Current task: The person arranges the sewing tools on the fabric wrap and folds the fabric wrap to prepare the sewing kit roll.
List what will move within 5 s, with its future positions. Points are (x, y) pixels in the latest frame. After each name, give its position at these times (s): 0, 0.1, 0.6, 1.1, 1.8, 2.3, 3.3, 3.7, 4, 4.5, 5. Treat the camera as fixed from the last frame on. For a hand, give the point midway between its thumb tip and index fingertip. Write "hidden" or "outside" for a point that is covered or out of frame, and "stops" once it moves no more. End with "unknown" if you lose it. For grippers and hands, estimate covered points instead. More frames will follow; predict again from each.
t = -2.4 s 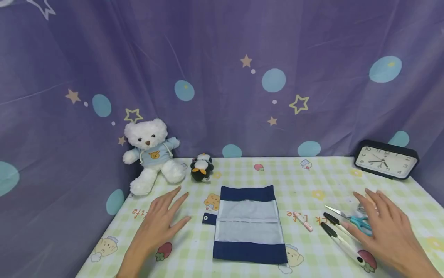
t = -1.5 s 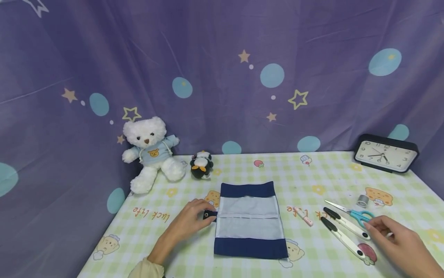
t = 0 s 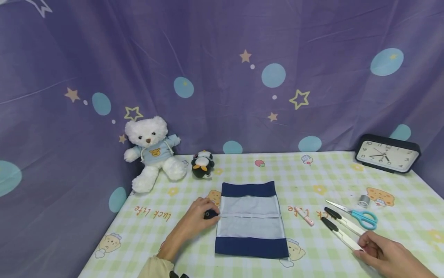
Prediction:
white thread snips with black cap: (343, 237) (343, 237) (343, 234) (344, 231) (348, 226) (339, 223) (303, 204) (290, 200) (279, 197) (266, 197) (259, 195)
right hand: (349, 249) (350, 249) (351, 245) (355, 238) (360, 220) (349, 210) (311, 190) (296, 184) (284, 181) (269, 180) (260, 179)

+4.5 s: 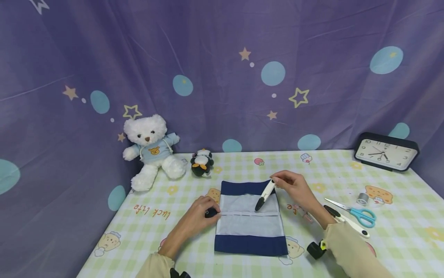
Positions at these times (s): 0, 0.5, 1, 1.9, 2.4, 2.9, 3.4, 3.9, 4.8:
white thread snips with black cap: (265, 195) (258, 194) (255, 195) (250, 199) (249, 203) (248, 204) (247, 206) (247, 207) (245, 214)
right hand: (269, 178) (259, 177) (255, 178) (249, 183) (247, 185) (246, 186) (244, 189) (245, 191) (241, 196)

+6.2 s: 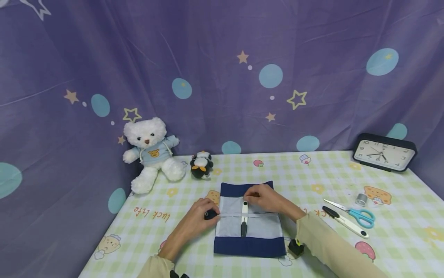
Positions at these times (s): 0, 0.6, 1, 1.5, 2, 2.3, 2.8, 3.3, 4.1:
right hand: (239, 200) (259, 193) (288, 192) (316, 197) (339, 208) (347, 216) (354, 227) (356, 233) (355, 234)

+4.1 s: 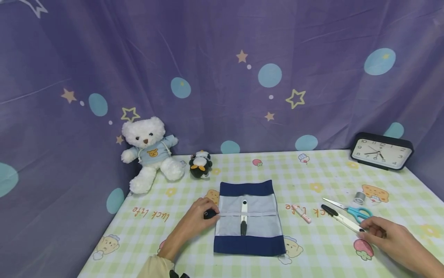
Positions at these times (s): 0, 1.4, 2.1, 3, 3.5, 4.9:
white thread snips with black cap: (343, 219) (345, 211) (345, 209) (322, 204) (301, 198) (251, 195)
left hand: (215, 215) (215, 215) (215, 215) (215, 215) (216, 215) (228, 216)
right hand: (354, 232) (358, 213) (357, 205) (334, 197) (310, 188) (253, 183)

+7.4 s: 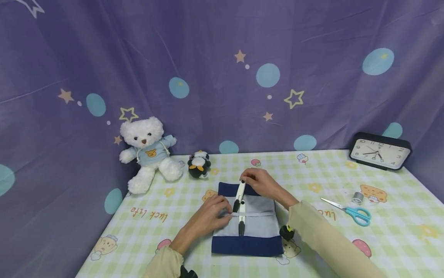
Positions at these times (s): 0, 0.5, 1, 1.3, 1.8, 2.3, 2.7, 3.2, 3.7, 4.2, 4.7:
white thread snips with black cap: (239, 196) (237, 198) (237, 199) (237, 199) (237, 201) (236, 201) (237, 202) (235, 204) stops
right hand: (236, 180) (235, 181) (234, 182) (234, 182) (234, 183) (234, 185) (233, 185) (230, 187) (230, 190) stops

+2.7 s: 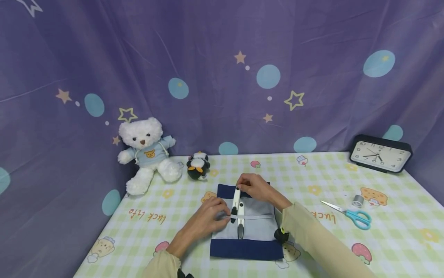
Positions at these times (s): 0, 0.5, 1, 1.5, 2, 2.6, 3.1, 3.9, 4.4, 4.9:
white thread snips with black cap: (236, 204) (234, 206) (234, 206) (234, 208) (234, 209) (234, 211) (234, 212) (234, 214) stops
right hand: (232, 187) (230, 189) (229, 191) (229, 193) (230, 194) (230, 196) (230, 197) stops

